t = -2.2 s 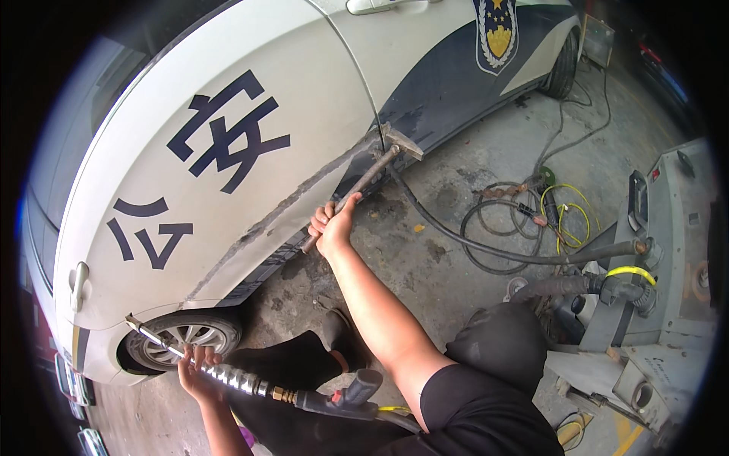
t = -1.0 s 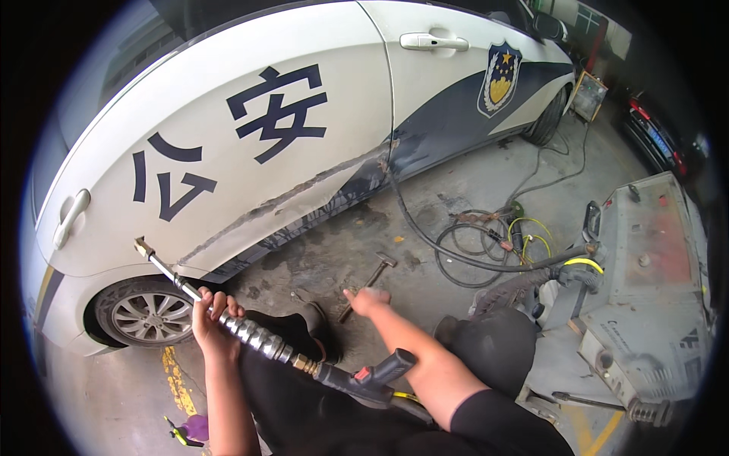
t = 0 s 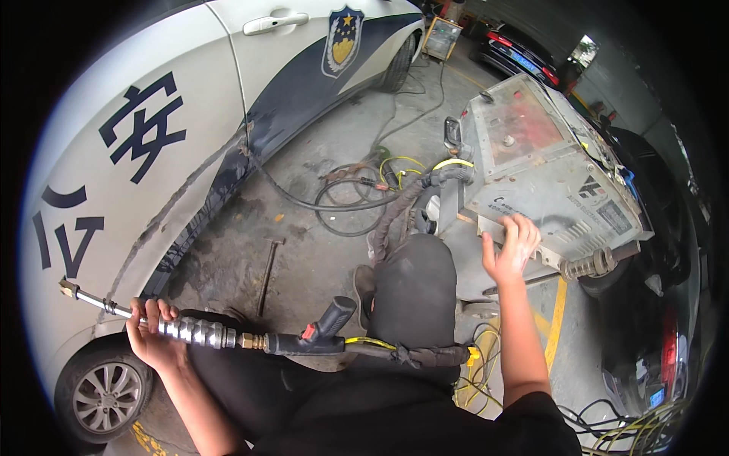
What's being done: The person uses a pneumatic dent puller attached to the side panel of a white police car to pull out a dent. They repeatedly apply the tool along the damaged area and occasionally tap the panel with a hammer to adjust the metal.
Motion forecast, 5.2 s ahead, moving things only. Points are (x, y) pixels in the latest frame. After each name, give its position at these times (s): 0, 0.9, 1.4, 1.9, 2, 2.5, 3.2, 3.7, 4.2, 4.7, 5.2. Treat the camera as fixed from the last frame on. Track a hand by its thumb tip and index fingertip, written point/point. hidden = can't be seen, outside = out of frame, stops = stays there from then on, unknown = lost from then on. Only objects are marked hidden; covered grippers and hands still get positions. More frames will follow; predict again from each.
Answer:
slide-hammer dent puller gun: (216, 335) (214, 348) (181, 368) (170, 378) (171, 374) (177, 370) (181, 376) (214, 349) (251, 325) (264, 316) (259, 321)
red and black angle grinder: (379, 253) (379, 253) (379, 253) (379, 253) (383, 262) (355, 259) (332, 239) (342, 241) stops
left hand: (133, 309)/(141, 312) (129, 329)/(137, 332) (105, 337)/(115, 326) (97, 348)/(108, 342) (98, 344)/(110, 340) (101, 331)/(114, 336) (103, 341)/(117, 343) (127, 322)/(138, 326) (168, 287)/(175, 294) (189, 263)/(195, 267) (184, 270)/(193, 274)
right hand: (487, 235)/(500, 222) (460, 181)/(470, 187) (380, 302)/(379, 304) (385, 284)/(398, 282) (379, 281)/(393, 275) (363, 275)/(369, 259) (339, 255)/(346, 241) (428, 242)/(420, 243) (383, 361)/(380, 339) (370, 373)/(372, 353) (367, 363)/(363, 351)

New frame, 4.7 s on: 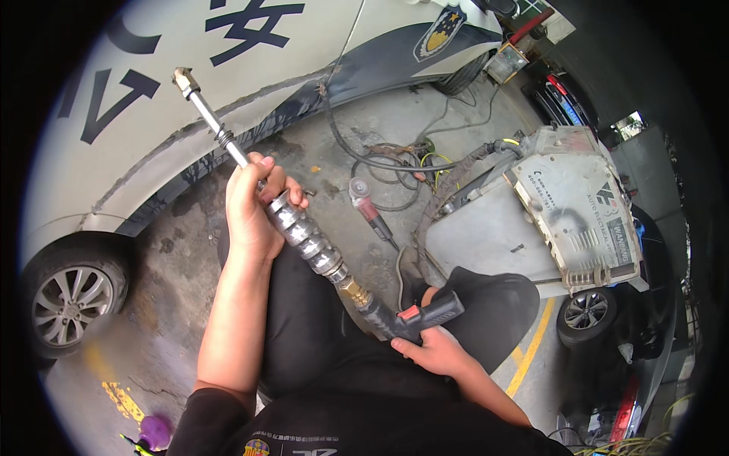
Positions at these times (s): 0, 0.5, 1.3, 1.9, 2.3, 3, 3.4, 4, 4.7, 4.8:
slide-hammer dent puller gun: (317, 249) (309, 251) (434, 154) (410, 162) (407, 161) (406, 162) (405, 165) stops
left hand: (263, 157)/(266, 165) (256, 161)/(261, 171) (409, 112)/(406, 117) (391, 122)/(391, 128) (383, 122)/(383, 128) (381, 125)/(384, 128) (369, 114)/(383, 127) (367, 114)/(380, 131) stops
right hand: (394, 342)/(398, 324) (393, 331)/(388, 320) (495, 218)/(500, 203) (466, 220)/(463, 206) (464, 214)/(459, 202) (462, 210)/(455, 203) (461, 195)/(445, 212) (447, 225)/(448, 203) (454, 224)/(448, 210) (454, 224)/(448, 210)

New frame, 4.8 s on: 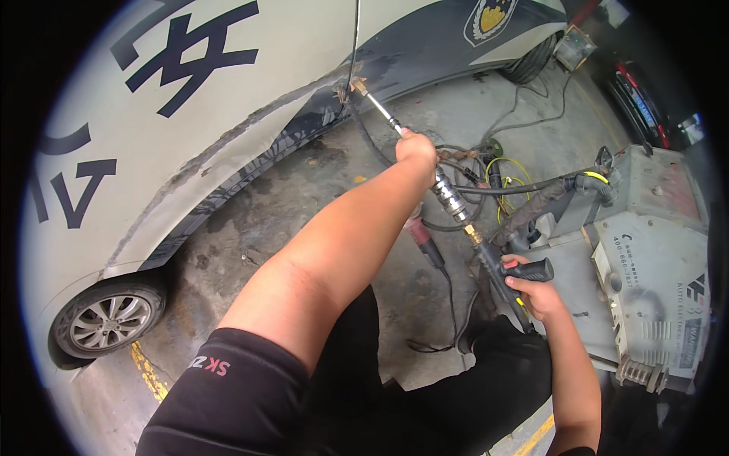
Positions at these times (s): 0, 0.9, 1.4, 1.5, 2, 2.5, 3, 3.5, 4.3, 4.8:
left hand: (402, 128)/(421, 144) (399, 124)/(419, 139) (397, 123)/(420, 138) (397, 125)/(420, 140) (400, 122)/(418, 138) (400, 122)/(420, 137) (409, 115)/(414, 130) (438, 131)/(435, 141) (426, 125)/(422, 140) (431, 134)/(423, 143)
right hand: (508, 283)/(505, 258) (505, 284)/(508, 254) (500, 293)/(503, 268) (501, 293)/(503, 268) (503, 292)/(508, 260) (504, 291)/(511, 262) (504, 291)/(505, 258) (515, 287)/(516, 253) (501, 299)/(505, 270) (504, 290)/(505, 263)

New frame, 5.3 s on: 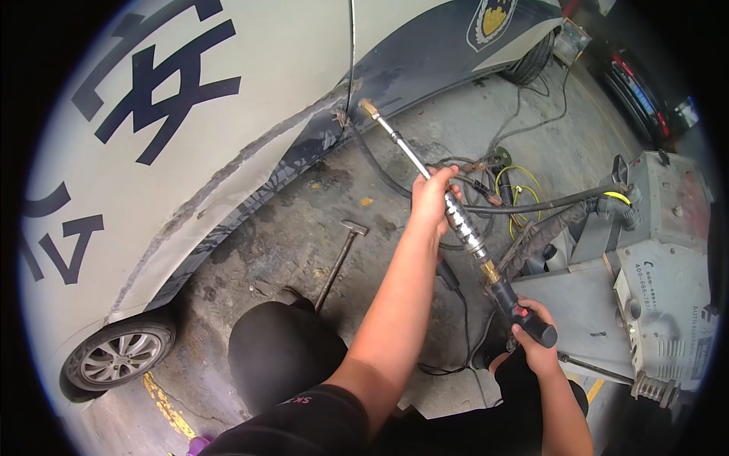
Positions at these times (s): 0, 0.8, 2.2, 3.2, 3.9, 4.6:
left hand: (455, 167)/(444, 173) (447, 155)/(432, 163) (439, 157)/(431, 167) stops
right hand: (515, 328)/(521, 304) (514, 326)/(517, 302) (509, 330)/(513, 302) (535, 321)/(520, 295) (531, 325)/(525, 295) (521, 328)/(528, 308)

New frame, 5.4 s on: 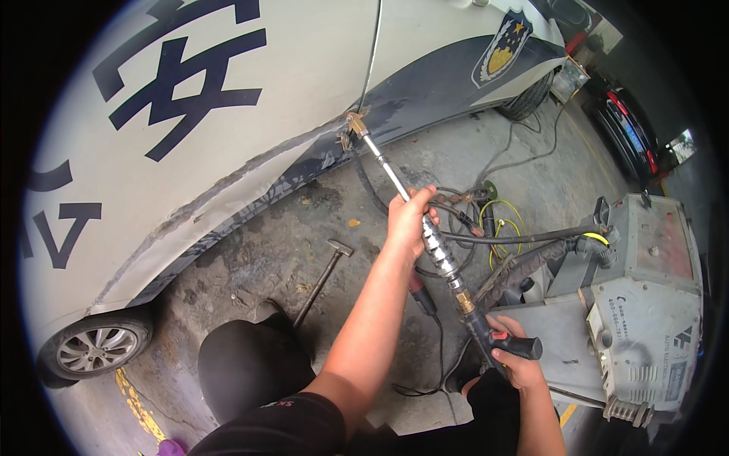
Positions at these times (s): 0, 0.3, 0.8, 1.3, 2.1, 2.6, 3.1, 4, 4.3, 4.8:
slide-hammer dent puller gun: (441, 255) (441, 258) (449, 260) (434, 267) (431, 266) (431, 267) (430, 261) (439, 274) (440, 273) (435, 268)
left hand: (434, 190)/(422, 201) (428, 189)/(421, 200) (438, 193)/(431, 205) (430, 206)/(419, 218) (425, 201)/(415, 216) (423, 201)/(413, 214) (415, 190)/(414, 201) (418, 199)/(418, 210) (414, 198)/(419, 203) (407, 189)/(411, 192)
right hand: (496, 354)/(497, 320) (493, 352)/(492, 321) (517, 324)/(488, 325) (476, 362)/(480, 334) (472, 361)/(478, 342) (470, 365)/(474, 349) (473, 361)/(479, 340) (512, 345)/(496, 331) (508, 346)/(501, 328) (504, 350)/(502, 322)

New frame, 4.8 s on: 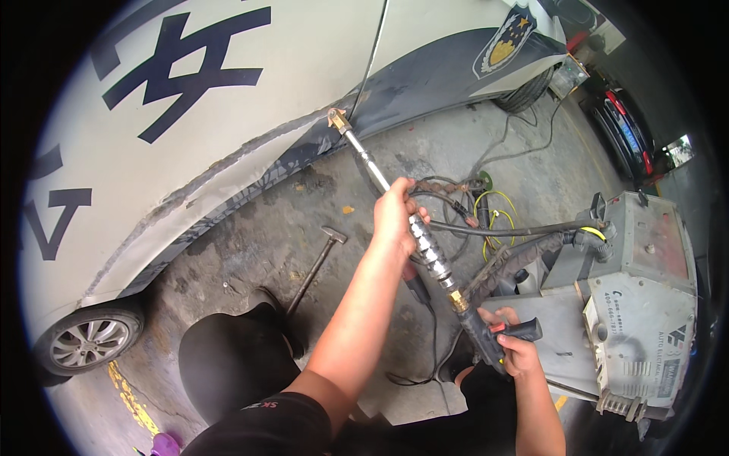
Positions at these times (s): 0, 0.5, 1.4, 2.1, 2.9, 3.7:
left hand: (406, 175)/(409, 179) (416, 186)/(407, 204) (409, 187)/(411, 193) (407, 187)/(408, 195) (408, 190)/(411, 195) (407, 188)/(403, 202)
right hand: (501, 340)/(498, 312) (502, 318)/(480, 324) (469, 351)/(478, 330) (462, 356)/(470, 345) stops

